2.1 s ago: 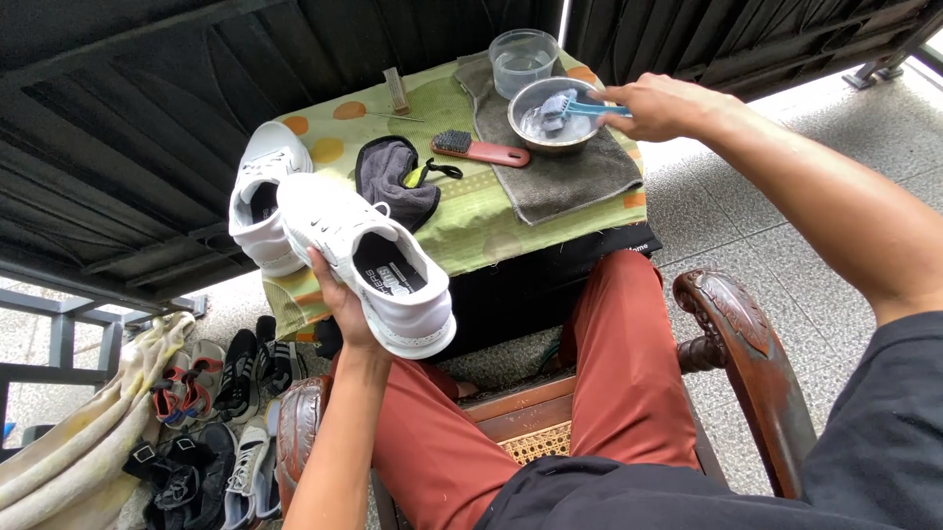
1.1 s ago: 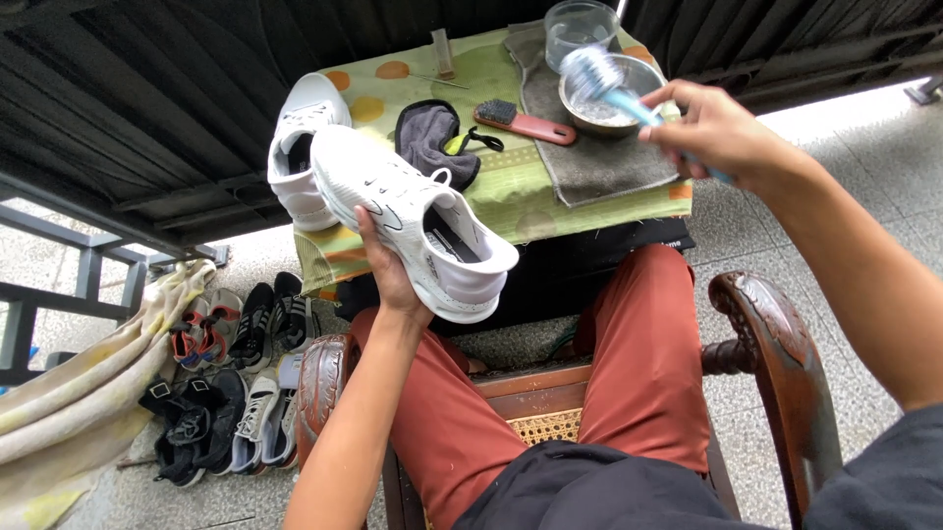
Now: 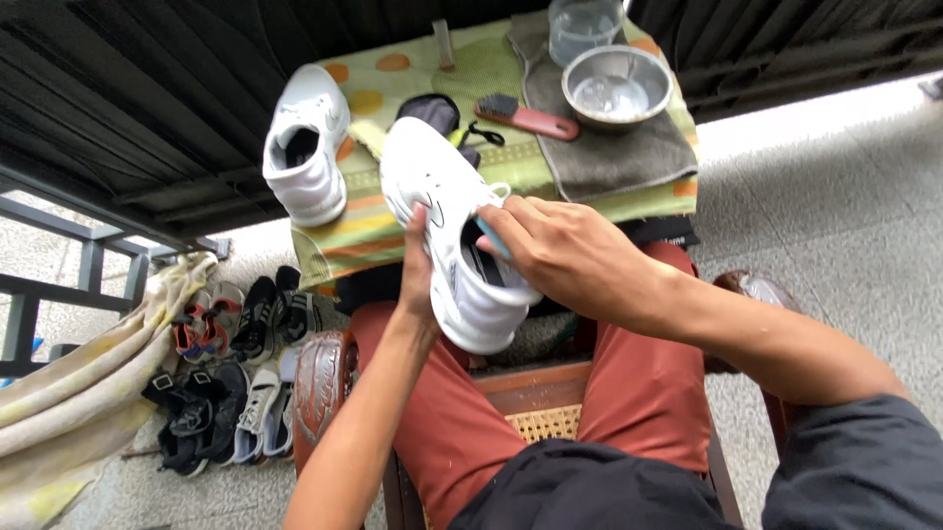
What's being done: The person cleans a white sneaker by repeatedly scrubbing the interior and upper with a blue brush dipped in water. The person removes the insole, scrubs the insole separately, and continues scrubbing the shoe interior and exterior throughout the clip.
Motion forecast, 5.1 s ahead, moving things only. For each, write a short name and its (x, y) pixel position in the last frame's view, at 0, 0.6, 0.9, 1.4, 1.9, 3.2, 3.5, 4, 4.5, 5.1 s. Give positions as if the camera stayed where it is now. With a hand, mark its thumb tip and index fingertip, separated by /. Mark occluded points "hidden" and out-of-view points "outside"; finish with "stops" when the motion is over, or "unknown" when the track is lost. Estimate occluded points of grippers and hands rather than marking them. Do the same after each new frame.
white sneaker: (452, 231) (403, 202) (409, 211) (409, 205) (419, 202) (385, 199) (397, 203) (436, 210) (392, 203) (426, 206)
blue-handled brush: (494, 243) (462, 252) (478, 242) (460, 246) (474, 235) (472, 222) (475, 229) (519, 209) (480, 240) (530, 201)
black insole: (480, 258) (438, 264) (455, 277) (449, 260) (459, 260) hidden hidden hidden hidden hidden
left hand: (417, 200)/(478, 183) (356, 202)/(413, 165) (372, 215)/(432, 187) (359, 191)/(425, 168) (382, 177)/(447, 161) (329, 163)/(354, 160) (338, 178)/(367, 176) (396, 181)/(394, 161) (339, 189)/(355, 167) (383, 165)/(432, 153)
right hand: (489, 240)/(481, 216) (541, 316)/(494, 287) (492, 268)/(466, 238) (489, 297)/(471, 271) (488, 270)/(473, 249) (502, 246)/(505, 224) (506, 254)/(509, 232) (504, 215)/(534, 219) (522, 256)/(554, 263) (529, 214)/(501, 192)

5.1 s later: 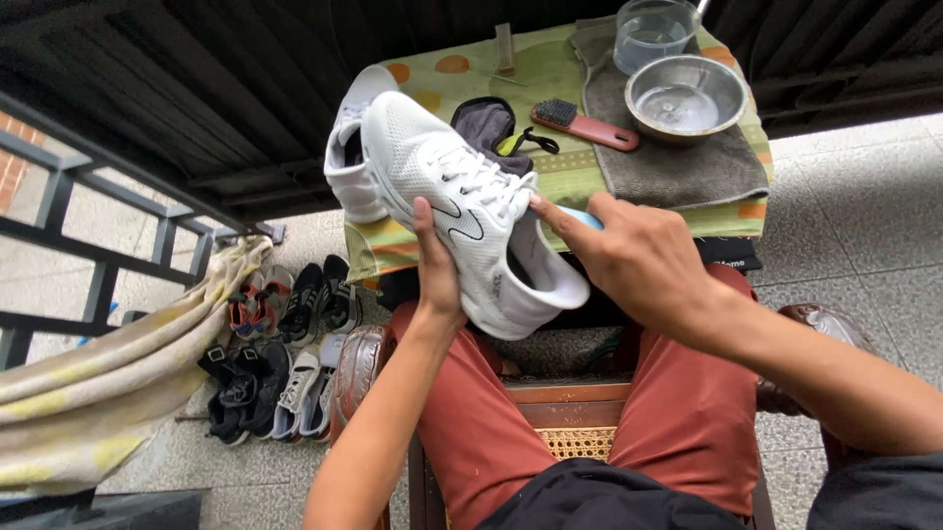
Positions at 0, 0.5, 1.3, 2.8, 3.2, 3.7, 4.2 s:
white sneaker: (466, 215) (426, 201) (465, 216) (469, 214) (433, 200) (467, 216) (464, 209)
blue-handled brush: (572, 216) (526, 232) (563, 224) (553, 225) (514, 239) (555, 262) (565, 242)
left hand: (427, 173)/(476, 162) (374, 193)/(426, 153) (414, 201)/(470, 177) (420, 177)/(479, 166) (372, 169)/(416, 153) (422, 170)/(449, 179) (437, 188)/(480, 173)
right hand: (569, 230)/(543, 206) (568, 268)/(537, 229) (590, 238)/(531, 209) (551, 231)/(538, 212) (568, 257)/(557, 244) (574, 283)/(567, 276) (564, 255)/(561, 244)

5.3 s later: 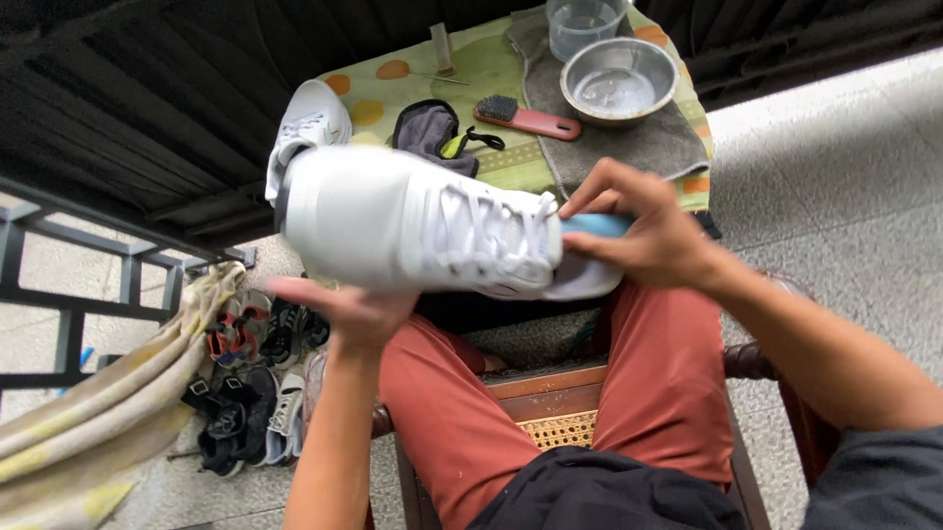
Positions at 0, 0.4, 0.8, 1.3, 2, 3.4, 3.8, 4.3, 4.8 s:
white sneaker: (435, 228) (498, 315) (467, 259) (450, 263) (431, 256) (419, 273) (431, 312) (438, 310) (450, 314)
blue-handled brush: (589, 225) (566, 294) (534, 194) (484, 254) (479, 251) (388, 145) stops
left hand: (273, 263)/(386, 170) (464, 257)/(531, 245) (432, 276)/(456, 240) (387, 232)/(417, 204) (363, 212)/(402, 186) (350, 214)/(414, 177) (413, 212)/(458, 227) (409, 232)/(459, 223) (425, 219)/(469, 223)
right hand: (559, 240)/(561, 211) (574, 301)/(561, 294) (578, 201)/(591, 186) (520, 280)/(482, 257) (521, 258)/(485, 241) (423, 244)/(424, 233) (480, 272)/(461, 276) (487, 281)/(455, 280) (495, 282)/(469, 282)

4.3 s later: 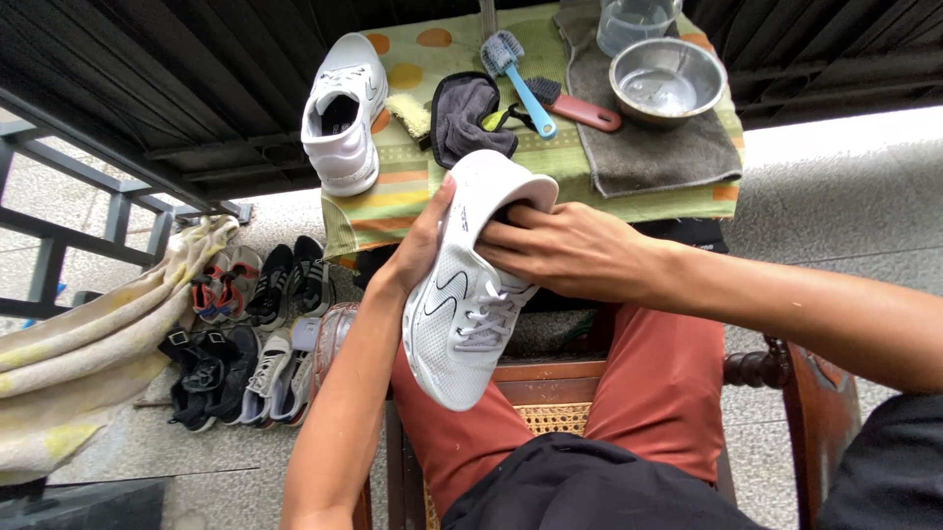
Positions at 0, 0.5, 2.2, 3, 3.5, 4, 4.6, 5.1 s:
white sneaker: (470, 277) (480, 283) (469, 237) (457, 233) (460, 236) (451, 216) (451, 198) (502, 184)
blue-handled brush: (520, 85) (520, 85) (520, 85) (520, 85) (518, 56) hidden (556, 55) (579, 72)
black insole: hidden hidden outside (557, 26) (561, 56) stops
left hand: (457, 193)/(500, 195) (474, 183)/(510, 197) (400, 160)/(465, 140) (371, 164)/(437, 149) (376, 166)/(441, 148) (352, 175)/(398, 135) (421, 242)/(412, 182) (462, 190)/(512, 166)
right hand: (524, 255)/(491, 250) (528, 258)/(501, 255) outside (512, 104)/(529, 80) (514, 87)/(537, 85) outside (515, 144)/(505, 114) (525, 169)/(539, 123)

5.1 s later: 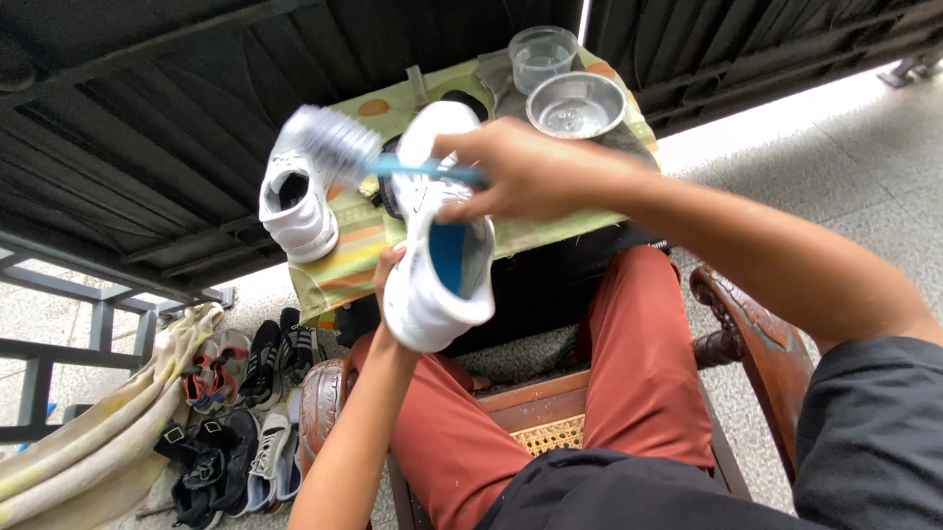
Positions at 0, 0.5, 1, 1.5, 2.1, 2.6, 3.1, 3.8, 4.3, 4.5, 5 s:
white sneaker: (439, 233) (403, 216) (386, 227) (383, 232) (402, 237) (420, 239) (432, 246) (411, 228) (430, 236) (416, 235) (407, 234)
blue-handled brush: (390, 162) (579, 104) (570, 122) (559, 119) (528, 124) (394, 232) (358, 215) (391, 222) (409, 206) (416, 199) (424, 204)
left hand: (403, 246)/(446, 216) (382, 224)/(405, 193) (352, 237)/(395, 201) (348, 239)/(393, 204) (360, 237)/(405, 204) (392, 238)/(435, 217) (389, 230)/(444, 214) (373, 215)/(433, 196) (399, 219)/(453, 202) (377, 226)/(431, 207) (373, 224)/(424, 204)
right hand: (441, 220)/(446, 179) (625, 115)/(593, 104) (613, 117)/(605, 124) (610, 120)/(590, 113) (621, 122)/(598, 115) (462, 242)/(459, 221) (454, 213)/(470, 206) (474, 261)/(476, 245) (465, 218)/(476, 210) (470, 239)/(474, 235) (483, 247)/(484, 240)

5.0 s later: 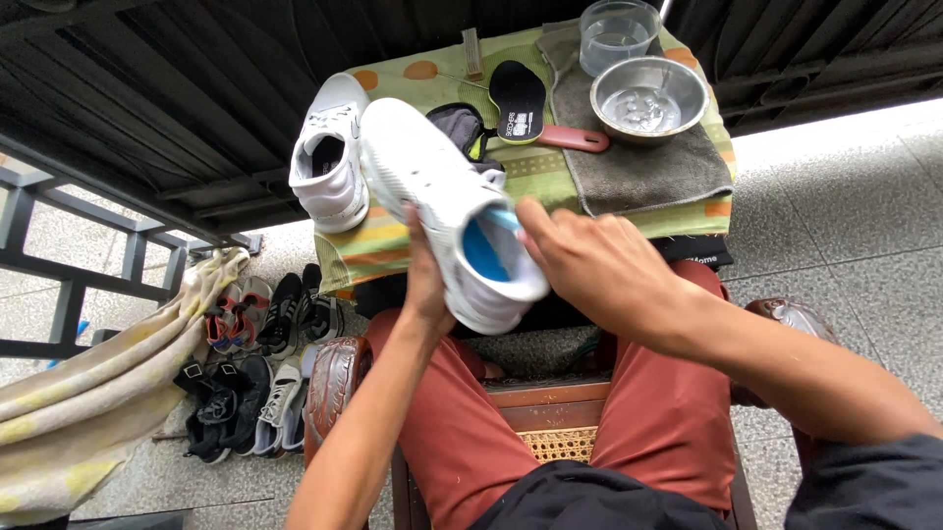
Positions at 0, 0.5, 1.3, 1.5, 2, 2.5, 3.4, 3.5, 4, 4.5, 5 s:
white sneaker: (446, 211) (471, 219) (460, 217) (463, 214) (444, 200) (461, 205) (411, 196) (411, 193) (417, 195) (424, 196) (428, 197)
blue-handled brush: (504, 219) hidden hidden hidden (501, 215) (511, 225) (531, 245) (608, 206) (704, 87) (675, 105) (701, 75)
left hand: (411, 196)/(468, 178) (446, 204)/(490, 193) (446, 201)/(451, 184) (450, 208)/(455, 189) (424, 195)/(441, 169) (441, 201)/(479, 181) (368, 207)/(428, 164) (366, 204)/(424, 160) (373, 202)/(448, 178) (374, 193)/(452, 174) (386, 192)/(428, 159)
right hand: (532, 240)/(532, 231) (543, 220)/(533, 213) (534, 218)/(514, 207) (542, 215)/(519, 201) (542, 239)/(527, 227) (545, 228)/(526, 216) (589, 257)/(594, 240) (693, 228)/(695, 208) (729, 94)/(731, 86) (708, 123)/(699, 113) (740, 91)/(724, 85)

